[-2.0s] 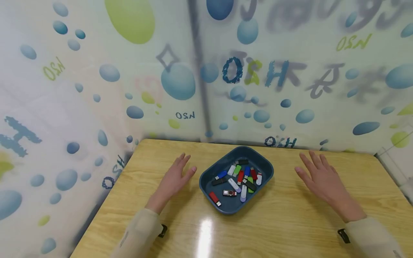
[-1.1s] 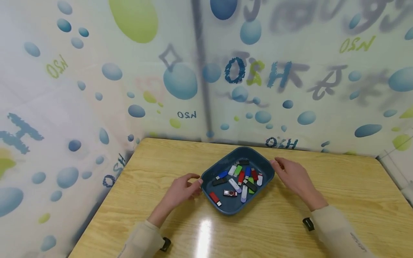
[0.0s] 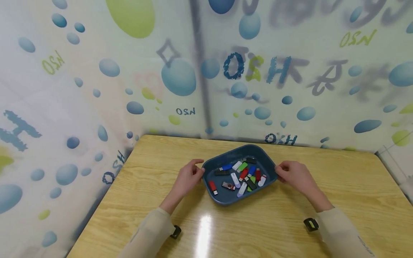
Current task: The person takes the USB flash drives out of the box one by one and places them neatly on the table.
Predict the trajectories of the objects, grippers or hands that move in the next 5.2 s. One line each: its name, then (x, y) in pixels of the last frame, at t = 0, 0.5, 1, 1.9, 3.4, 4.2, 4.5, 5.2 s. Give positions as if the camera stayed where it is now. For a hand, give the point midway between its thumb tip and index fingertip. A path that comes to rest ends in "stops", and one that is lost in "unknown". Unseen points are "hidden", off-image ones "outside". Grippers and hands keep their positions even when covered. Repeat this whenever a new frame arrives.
dark blue plastic box: (239, 174) (245, 169) (251, 169) (256, 169) stops
black USB flash drive: (250, 183) (250, 183) (250, 183) (250, 183) hidden (281, 169) (294, 171) (308, 184)
left hand: (201, 165) (206, 161) (213, 161) (219, 159) (218, 161) stops
right hand: (273, 172) (278, 178) (285, 182) (284, 170) (259, 181) (274, 171) (287, 172) (304, 187)

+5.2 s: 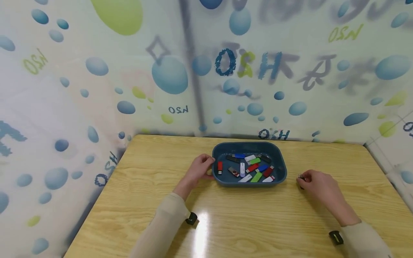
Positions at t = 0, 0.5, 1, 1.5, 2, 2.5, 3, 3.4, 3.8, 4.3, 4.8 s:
black USB flash drive: (301, 178) (300, 181) (300, 181) (301, 186) stops
right hand: (297, 180) (297, 187) (298, 188) (300, 169) (287, 161) (263, 162) (248, 170) stops

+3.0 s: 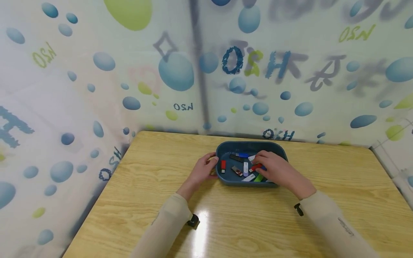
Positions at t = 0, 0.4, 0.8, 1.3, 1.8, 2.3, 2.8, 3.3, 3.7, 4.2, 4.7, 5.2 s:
red USB flash drive: (256, 167) (256, 167) (254, 168) (254, 168) (255, 167) (260, 162) (274, 157) (293, 158) (309, 162) (320, 168) (324, 178) (319, 184)
right hand: (251, 169) (249, 171) (249, 171) (249, 171) (249, 168) (256, 166) (269, 160) (288, 161) (301, 164) (312, 169) (317, 176) (315, 180)

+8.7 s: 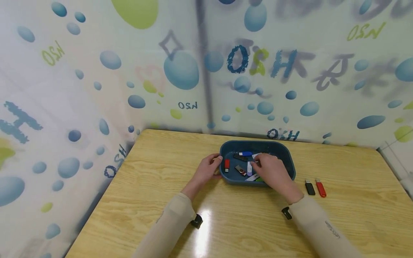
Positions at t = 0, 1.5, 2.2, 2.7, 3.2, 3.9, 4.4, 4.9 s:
white and lilac USB flash drive: (250, 168) (248, 163) (263, 156) (281, 156) (302, 160) (325, 171) (331, 178) (332, 184)
right hand: (251, 164) (247, 169) (261, 159) (279, 160) (299, 164) (322, 172) (329, 178) (330, 182)

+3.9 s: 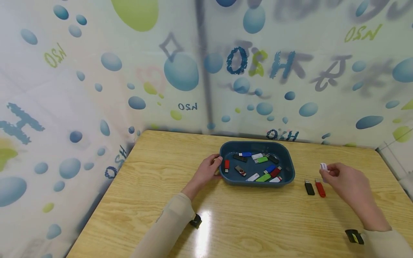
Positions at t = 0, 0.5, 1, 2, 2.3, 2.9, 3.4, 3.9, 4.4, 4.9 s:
white and lilac USB flash drive: (324, 171) (330, 178) (331, 184) (332, 188) stops
right hand: (321, 172) (328, 178) (330, 182) (329, 189) (329, 189) (332, 177) (313, 169) (282, 167) (260, 168) (250, 175)

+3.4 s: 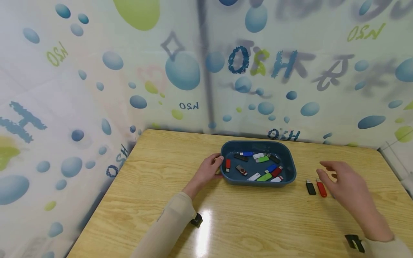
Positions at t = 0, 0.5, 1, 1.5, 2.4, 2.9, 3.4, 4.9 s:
white and lilac USB flash drive: (254, 177) (254, 177) (254, 177) (254, 177) (250, 175) (250, 175) (256, 168) (319, 170)
right hand: (315, 168) (283, 167) (261, 168) (252, 175) (245, 177) (246, 175) (253, 170) (315, 173)

